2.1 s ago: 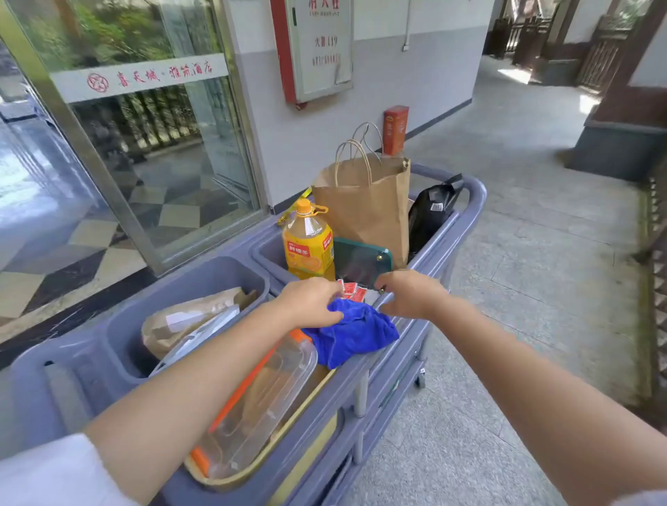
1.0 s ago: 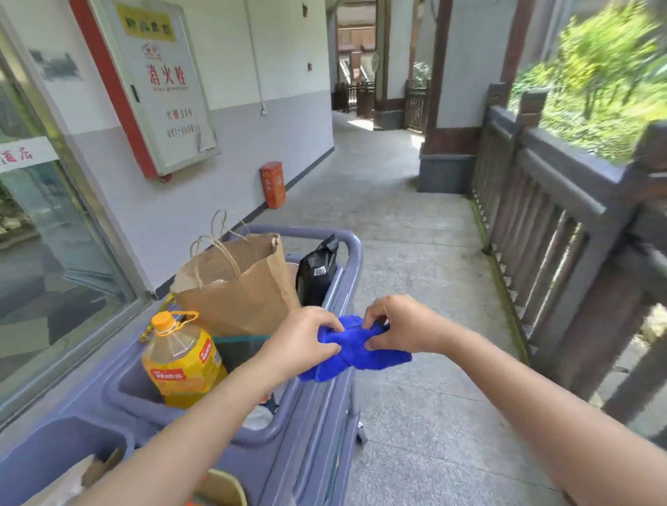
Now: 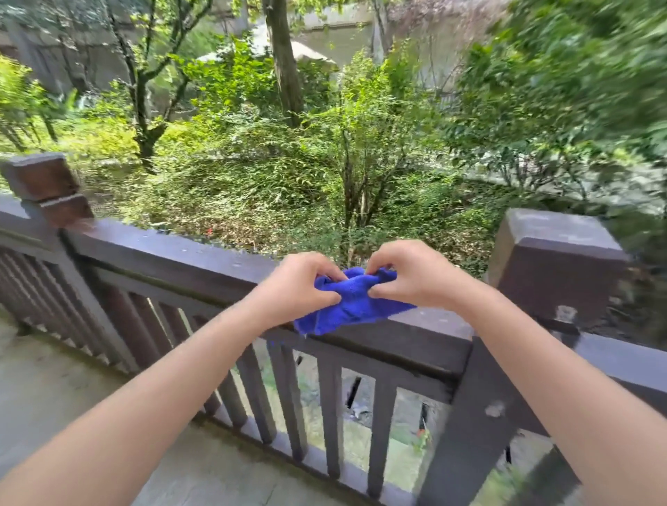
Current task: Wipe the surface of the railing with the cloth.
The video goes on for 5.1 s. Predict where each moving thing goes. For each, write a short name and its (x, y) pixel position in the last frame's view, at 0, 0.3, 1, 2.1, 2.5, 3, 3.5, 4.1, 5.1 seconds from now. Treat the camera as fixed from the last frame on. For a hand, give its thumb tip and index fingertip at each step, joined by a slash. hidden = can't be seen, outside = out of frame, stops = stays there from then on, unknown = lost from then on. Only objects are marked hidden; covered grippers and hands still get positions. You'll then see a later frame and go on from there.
blue cloth: (354, 299) (407, 255) (416, 303) (383, 301) (364, 294) (280, 278) (224, 262) (191, 258) (128, 234)
left hand: (335, 295)/(346, 286) (390, 252)/(401, 243) (402, 288)/(413, 292) (409, 304)/(414, 282) (379, 298)/(384, 284) (302, 272)/(295, 262) (232, 265)/(240, 256) (196, 264)/(209, 253) (128, 235)/(143, 228)
right hand: (370, 288)/(365, 278) (426, 250)/(425, 243) (441, 293)/(446, 301) (419, 300)/(429, 281) (413, 305)/(435, 291) (335, 290)/(354, 273) (255, 277)/(279, 260) (214, 260)/(239, 248) (125, 242)/(153, 227)

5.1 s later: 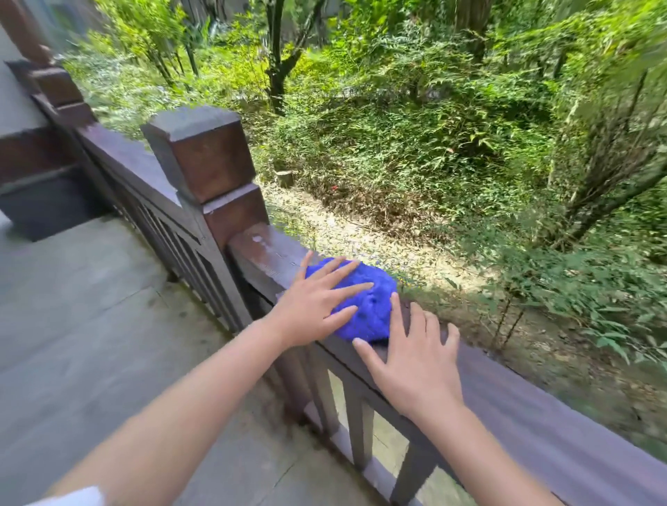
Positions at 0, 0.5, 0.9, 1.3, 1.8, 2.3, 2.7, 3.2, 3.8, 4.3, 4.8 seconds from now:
blue cloth: (348, 297) (295, 263) (272, 242) (282, 251) (316, 285) (270, 301) (144, 313) (22, 278) (97, 186) (168, 152) (187, 192)
left hand: (354, 306)/(370, 282) (298, 268)/(294, 251) (272, 237)/(273, 221) (286, 255)/(280, 239) (315, 309)/(323, 271) (256, 323)/(268, 292) (129, 322)/(136, 300) (10, 278)/(23, 265) (90, 183)/(104, 175) (166, 148)/(179, 142) (188, 180)/(207, 169)
right hand: (359, 337)/(398, 291) (302, 296)/(331, 267) (304, 296)/(333, 261) (303, 295)/(334, 259) (333, 291)/(316, 254) (286, 303)/(269, 290) (166, 299)/(155, 290) (43, 262)/(28, 255) (110, 182)/(108, 174) (170, 150)/(176, 145) (187, 181)/(207, 173)

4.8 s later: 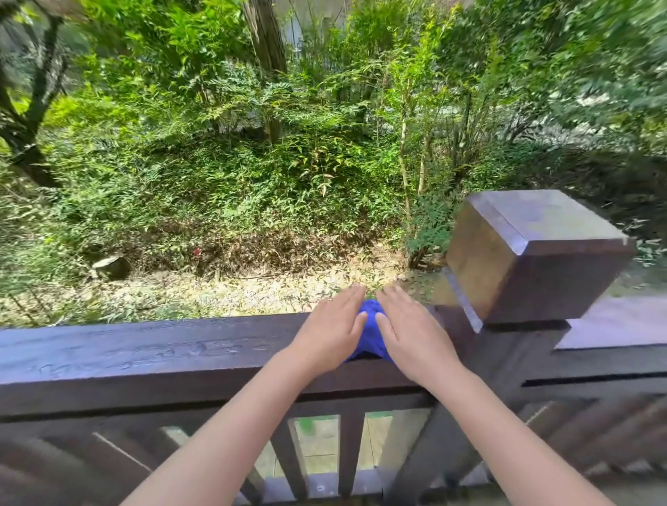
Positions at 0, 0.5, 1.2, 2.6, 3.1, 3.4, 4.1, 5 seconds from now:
blue cloth: (370, 330) (367, 325) (367, 329) (160, 348) (68, 355) outside outside outside
left hand: (364, 311)/(364, 282) (363, 312)/(361, 287) (392, 326)/(399, 296) (199, 349)/(197, 319) (125, 350)/(134, 324) (4, 361)/(21, 328) outside outside
right hand: (379, 312)/(379, 286) (373, 311)/(380, 290) (398, 321)/(399, 293) (245, 348)/(259, 310) (138, 356)/(164, 317) (80, 359)/(108, 321) outside outside

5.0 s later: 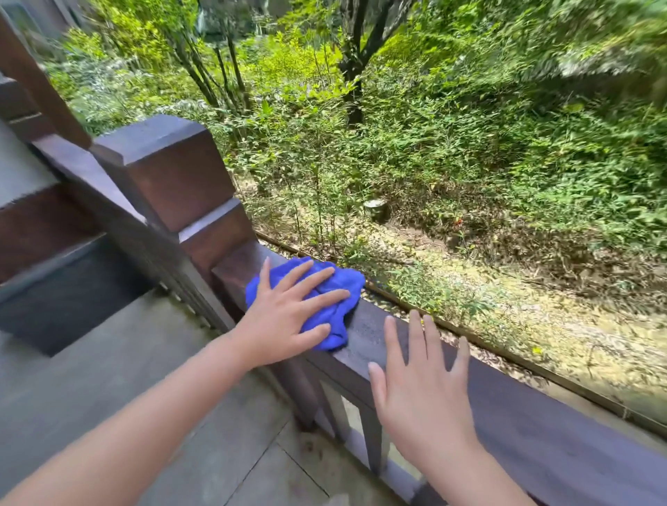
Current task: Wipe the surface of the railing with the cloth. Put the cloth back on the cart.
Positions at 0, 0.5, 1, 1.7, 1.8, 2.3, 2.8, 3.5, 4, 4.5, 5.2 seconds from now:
blue cloth: (308, 299) (253, 269) (319, 312) (304, 323) (296, 330) (308, 420) hidden hidden hidden hidden hidden
left hand: (327, 324)/(345, 291) (281, 269)/(271, 250) (312, 317)/(311, 262) (283, 342)/(301, 307) (277, 345)/(299, 315) (292, 404)/(329, 397) unknown
right hand: (379, 366)/(398, 341) (339, 336)/(360, 292) (350, 322)/(357, 273) (312, 336)/(301, 309) (306, 343)/(294, 316) (332, 438)/(323, 398) unknown

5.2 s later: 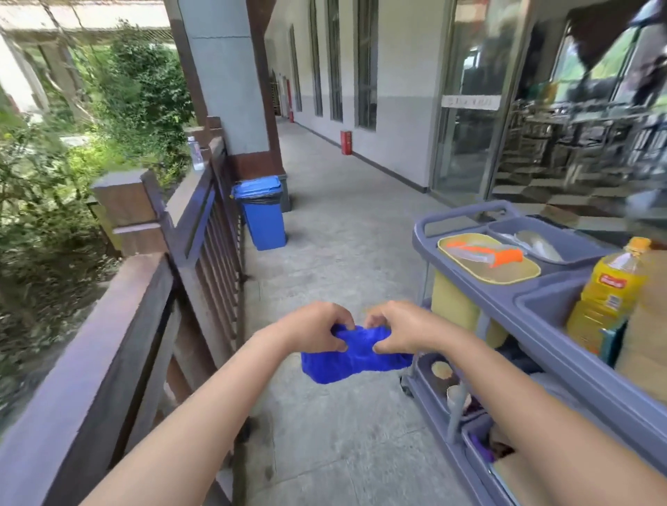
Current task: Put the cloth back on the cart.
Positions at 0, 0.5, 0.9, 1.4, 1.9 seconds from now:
blue cloth: (354, 353) (389, 259) (409, 218) (475, 217) (521, 250)
left hand: (342, 342)/(351, 336) (382, 252)/(390, 252) (405, 213)/(412, 213) (475, 210)/(485, 212) (522, 242)/(529, 246)
right hand: (378, 344)/(368, 335) (406, 257)/(401, 254) (423, 216)/(419, 215) (484, 216)/(487, 213) (529, 252)/(538, 250)

